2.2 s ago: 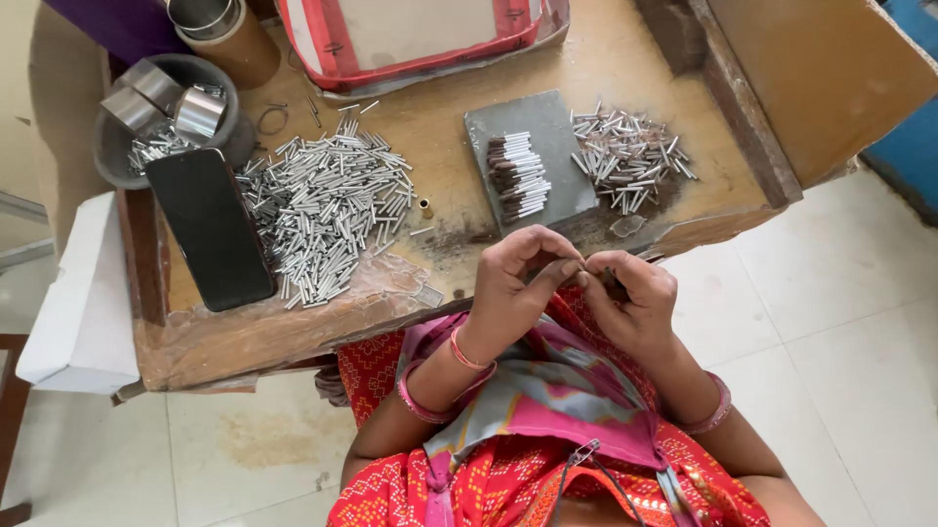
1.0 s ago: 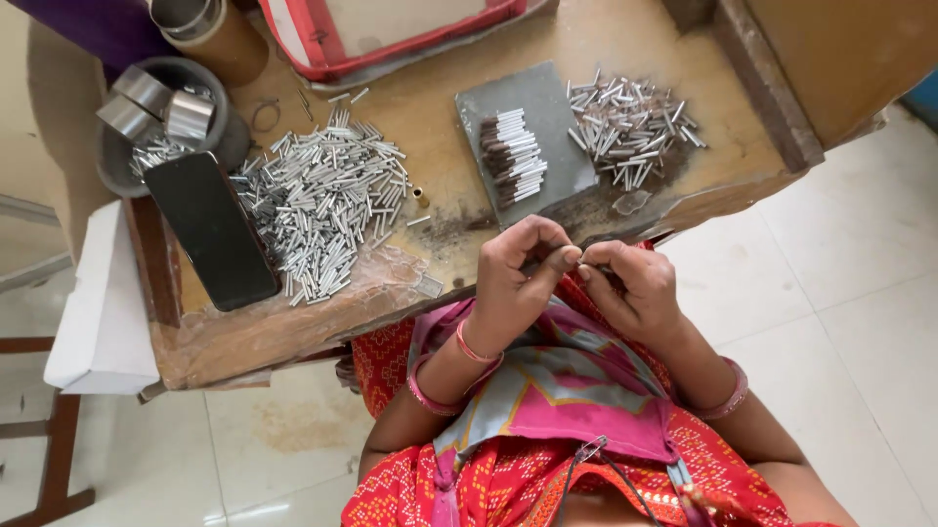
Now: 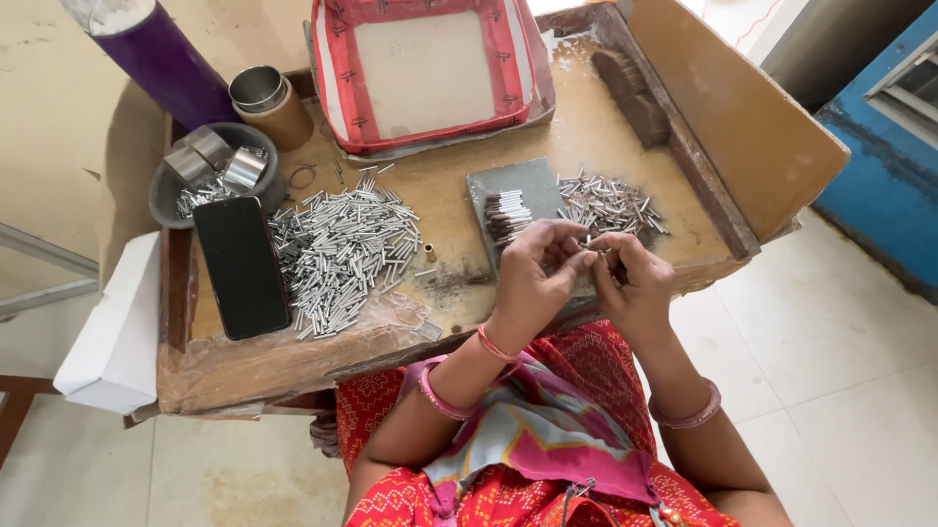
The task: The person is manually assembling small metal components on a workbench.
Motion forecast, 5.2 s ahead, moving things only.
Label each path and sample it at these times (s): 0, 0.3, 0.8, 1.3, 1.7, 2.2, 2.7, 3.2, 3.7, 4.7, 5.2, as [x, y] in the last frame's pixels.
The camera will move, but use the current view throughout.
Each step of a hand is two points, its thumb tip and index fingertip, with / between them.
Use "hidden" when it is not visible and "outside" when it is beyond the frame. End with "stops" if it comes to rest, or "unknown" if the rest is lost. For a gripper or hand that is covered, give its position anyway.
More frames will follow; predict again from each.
small silver metal tube: [592, 247] [593, 245] [585, 258] [565, 261] [579, 285] [595, 296] [594, 301] [597, 310] stops
tuft of dark brown bristles: [617, 268] hidden hidden hidden hidden [635, 322] [634, 328] [637, 332] [639, 334] [618, 362] [620, 371]
left hand: [588, 253]/[583, 235] [579, 235]/[572, 234] [575, 249]/[575, 251] [554, 243]/[552, 245] [574, 281]/[569, 276] [591, 304]/[591, 296] [590, 307]/[593, 288] [584, 297]/[584, 297] [592, 308]/[593, 300] [583, 304]/[584, 301] [593, 324]/[592, 321]
right hand: [593, 252]/[599, 243] [606, 240]/[612, 223] [603, 247]/[593, 233] [583, 277]/[566, 242] [584, 301]/[578, 253] [605, 305]/[606, 304] [599, 316]/[602, 314] [605, 321]/[610, 320] [608, 317]/[610, 317] [589, 345]/[594, 343] [595, 351]/[591, 343]

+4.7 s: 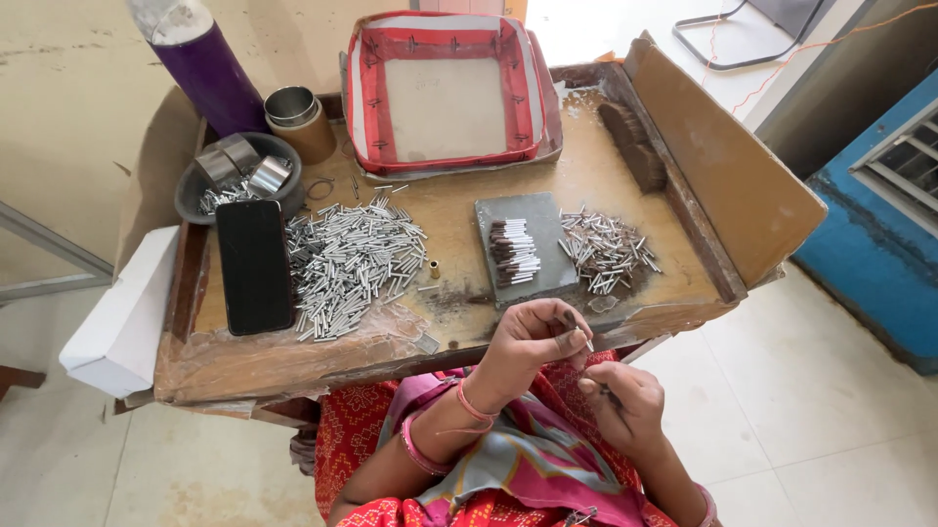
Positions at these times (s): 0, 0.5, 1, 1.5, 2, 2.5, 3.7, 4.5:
small silver metal tube: [588, 344] [593, 344] [593, 337] [595, 345] [602, 345] [599, 361] [603, 362] [527, 267]
tuft of dark brown bristles: [611, 395] [613, 405] [618, 383] [626, 375] [625, 376] [627, 389] [625, 385] hidden
left hand: [580, 335]/[582, 333] [589, 355]/[588, 352] [590, 349]/[588, 344] [591, 343]/[590, 338] [595, 347]/[592, 339] [597, 349]/[593, 348] [599, 360]/[590, 348] [530, 273]/[525, 261]
right hand: [583, 378]/[589, 376] [589, 383]/[586, 375] [590, 364]/[591, 355] [601, 360]/[597, 356] [603, 362]/[597, 353] [603, 373]/[602, 368] [598, 368]/[598, 364] [618, 296]/[610, 281]

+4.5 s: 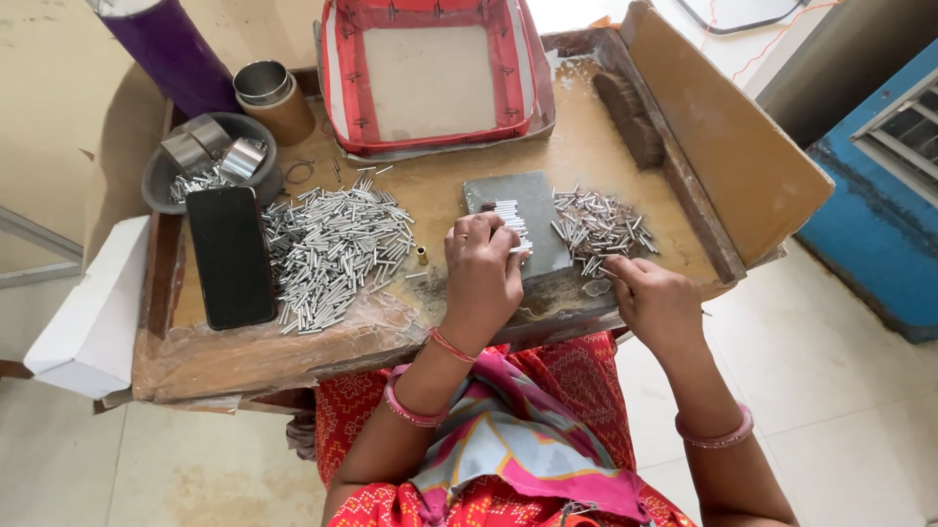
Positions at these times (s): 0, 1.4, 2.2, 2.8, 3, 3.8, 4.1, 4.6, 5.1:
small silver metal tube: [605, 271] [627, 271] [604, 311] [581, 317] [574, 315] [576, 334] [571, 335] [591, 343] [584, 350]
tuft of dark brown bristles: hidden [657, 283] [638, 329] hidden hidden hidden hidden [616, 366] [613, 374]
left hand: [524, 255]/[518, 243] [525, 260]/[519, 254] [556, 284]/[553, 273] [571, 308]/[571, 303] [565, 304]/[563, 302] [568, 322]/[566, 320] [568, 334]/[565, 331] [582, 342]/[586, 338] [575, 338]/[573, 335]
right hand: [616, 277]/[607, 262] [631, 274]/[631, 274] [609, 315]/[610, 311] [599, 327]/[587, 306] [597, 336]/[585, 311] [584, 348]/[574, 312] [582, 356]/[573, 317] [589, 352]/[589, 341] [588, 361]/[592, 355]

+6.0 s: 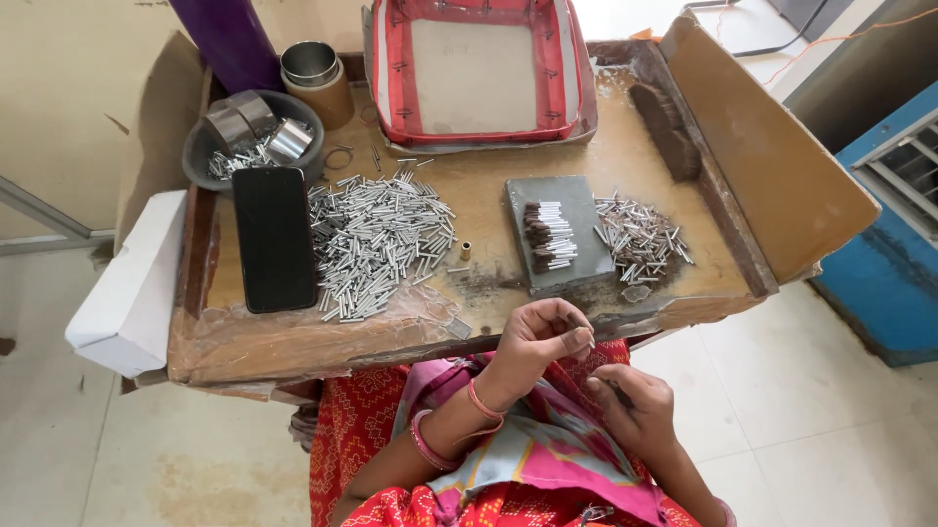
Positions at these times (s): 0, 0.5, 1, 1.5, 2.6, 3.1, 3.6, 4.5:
small silver metal tube: [589, 341] [587, 345] [589, 346] [595, 353] [592, 359] [606, 357] [617, 368] [627, 360]
tuft of dark brown bristles: [621, 395] [588, 404] [592, 409] [596, 398] hidden [622, 379] [637, 388] [649, 384]
left hand: [585, 332]/[584, 331] [585, 344]/[583, 337] [588, 346]/[585, 338] [598, 351]/[592, 344] [602, 352]/[596, 343] [604, 352]/[598, 343] [610, 369]/[617, 359] [621, 361]/[618, 351]
right hand: [594, 381]/[596, 377] [564, 400]/[565, 392] [566, 402]/[574, 403] [574, 392]/[573, 381] [566, 398]/[563, 389] [607, 376]/[600, 368] [608, 378]/[605, 373] [620, 369]/[624, 365]

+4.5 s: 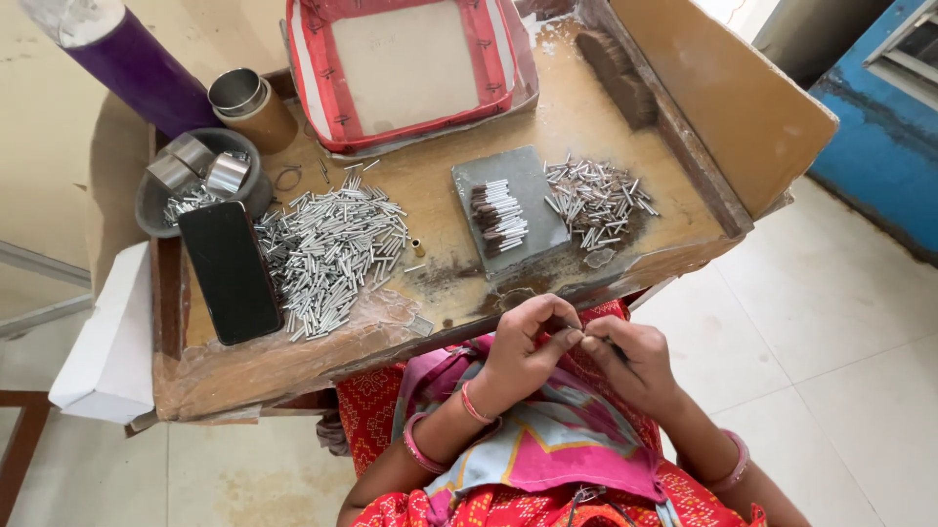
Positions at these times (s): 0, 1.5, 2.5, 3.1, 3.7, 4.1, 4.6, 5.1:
small silver metal tube: [582, 332] [506, 253] stops
small silver metal tube: hidden [580, 285] [573, 318] [556, 349] [580, 371] [583, 371] [559, 373] [584, 378]
tuft of dark brown bristles: [617, 350] [622, 288] hidden hidden [617, 384] [616, 390] [600, 404] [615, 394]
left hand: [578, 333]/[573, 324] [566, 297]/[572, 280] [567, 318]/[563, 315] [529, 329]/[531, 325] [571, 361]/[571, 358] [576, 366]/[572, 359] [557, 364]/[551, 360] [578, 377]/[572, 371]
right hand: [586, 339]/[590, 334] [593, 287]/[587, 279] [594, 341]/[583, 317] [578, 364]/[561, 337] [588, 370]/[586, 366] [589, 376]/[585, 371] [570, 395]/[571, 387] [588, 381]/[586, 377]

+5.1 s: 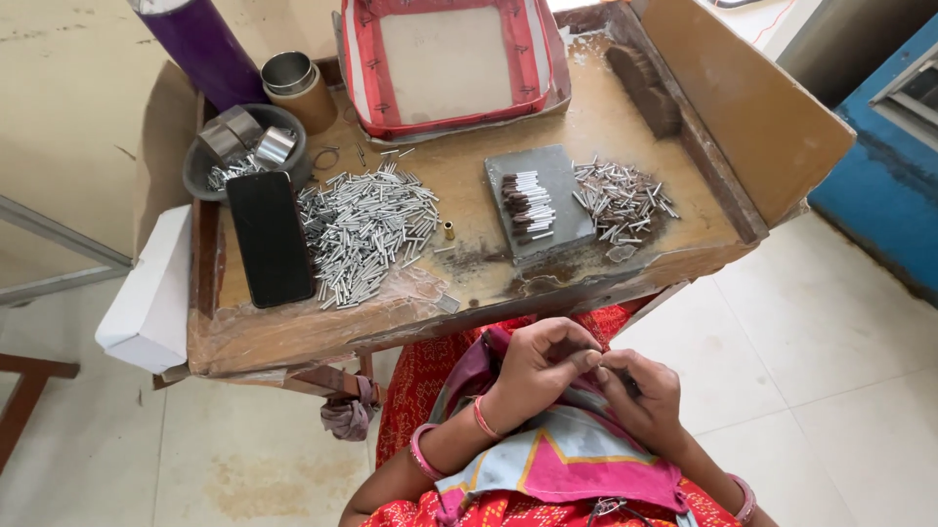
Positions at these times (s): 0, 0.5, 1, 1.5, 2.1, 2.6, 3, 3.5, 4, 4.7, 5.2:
small silver metal tube: [601, 363] [605, 362] [602, 359] [600, 356] [576, 300] [535, 212] hidden hidden hidden hidden hidden
small silver metal tube: hidden hidden hidden hidden hidden [622, 252] [602, 244] [587, 242] [561, 227] [589, 264] [590, 280]
tuft of dark brown bristles: [629, 382] [632, 383] [635, 379] [629, 378] [642, 316] [652, 268] [632, 267] [627, 276] [623, 286] [629, 278] [626, 298]
left hand: [597, 360]/[591, 353] [599, 360]/[596, 351] [598, 360]/[589, 353] [598, 351]/[592, 347] [574, 300]/[568, 297] [536, 216]/[534, 209] [602, 253]/[595, 239] [569, 240]/[563, 242] [548, 234]/[545, 235] [584, 261]/[582, 257] [581, 276]/[580, 272]
right hand: [602, 369]/[601, 364] [603, 365]/[606, 363] [610, 367]/[609, 357] [603, 363]/[600, 358] [650, 247]/[653, 239] [633, 258]/[639, 252] [608, 254]/[610, 250] [597, 268]/[582, 242] [595, 277]/[591, 228] [599, 268]/[591, 261] [593, 287]/[598, 286]

